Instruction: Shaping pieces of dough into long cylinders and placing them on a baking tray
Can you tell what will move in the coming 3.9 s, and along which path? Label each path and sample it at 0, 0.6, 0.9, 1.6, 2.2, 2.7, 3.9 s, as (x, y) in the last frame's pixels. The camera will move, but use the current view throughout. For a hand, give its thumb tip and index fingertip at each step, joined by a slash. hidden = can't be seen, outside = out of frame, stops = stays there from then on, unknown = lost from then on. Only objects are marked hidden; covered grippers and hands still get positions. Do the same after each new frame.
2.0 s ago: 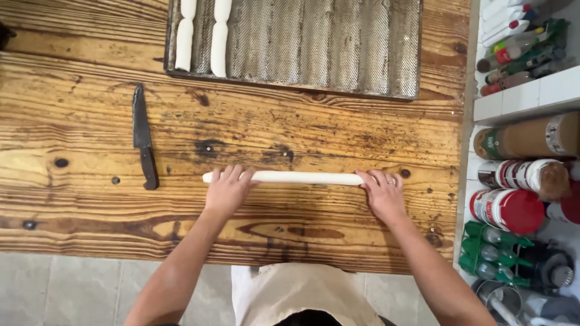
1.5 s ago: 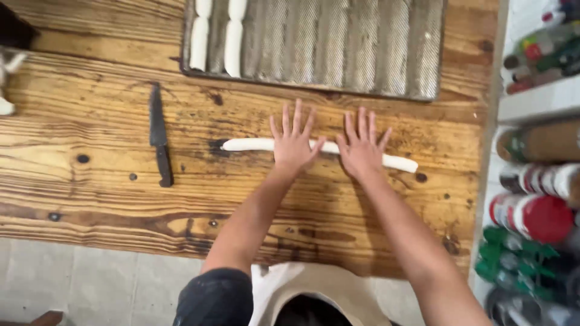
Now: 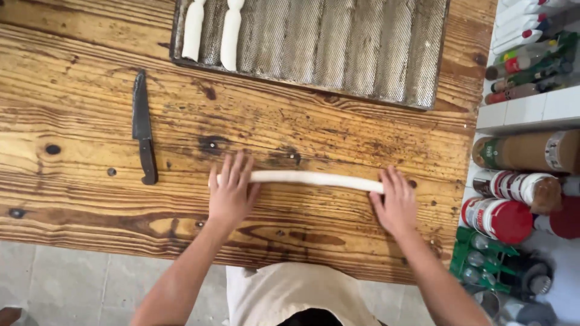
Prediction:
long white dough cylinder: (308, 177) (314, 195) (313, 193) (308, 200) (307, 200) (312, 188) (312, 188)
left hand: (258, 185)/(253, 159) (237, 201)/(231, 181) (264, 186)/(250, 156) (234, 187)/(228, 159) (250, 208)/(253, 185) (308, 160)/(309, 141) (305, 189)/(303, 162)
right hand: (370, 192)/(380, 171) (391, 219)/(405, 205) (363, 202)/(380, 179) (379, 210)/(388, 190) (364, 218)/(368, 196) (340, 167)/(335, 149) (334, 189)/(337, 166)

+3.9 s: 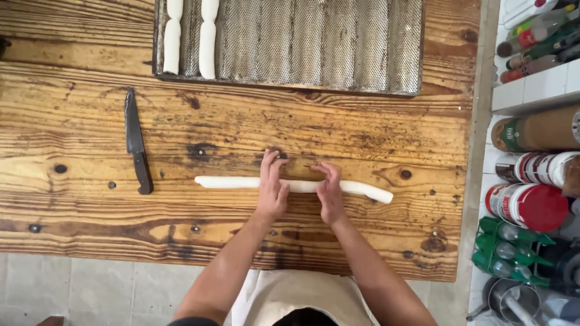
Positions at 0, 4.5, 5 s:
right hand: (320, 186)/(323, 163) (351, 203)/(358, 194) (353, 170)/(372, 155)

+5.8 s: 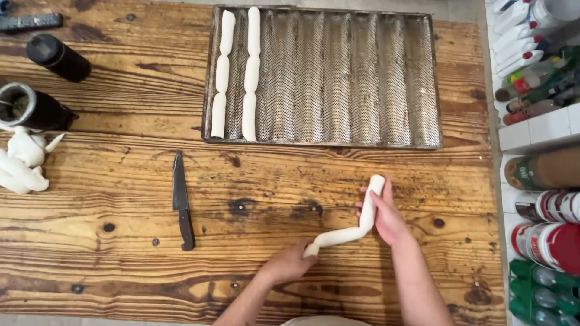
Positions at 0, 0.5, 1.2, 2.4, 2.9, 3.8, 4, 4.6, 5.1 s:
long white dough cylinder: (341, 236) (298, 122) (283, 73) (289, 78) (279, 74) (279, 74) (279, 74) (279, 74) (305, 84)
left hand: (316, 257)/(312, 245) (290, 138)/(297, 155) (263, 104)/(272, 94) (272, 36)/(278, 27) (267, 239)/(251, 215) (181, 281)/(181, 267) (132, 236)/(119, 226) (115, 210)/(99, 197) (113, 210)/(102, 197)
right hand: (370, 193)/(385, 173) (315, 48)/(305, 52) (300, 91)/(299, 85) unknown

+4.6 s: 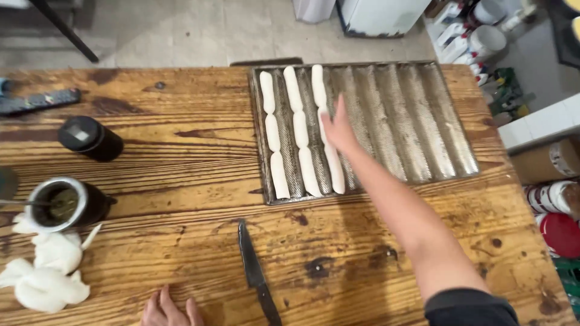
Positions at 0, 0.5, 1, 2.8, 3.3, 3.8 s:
right hand: (323, 113)/(343, 94) (326, 71)/(327, 58) (321, 77)/(318, 66) unknown

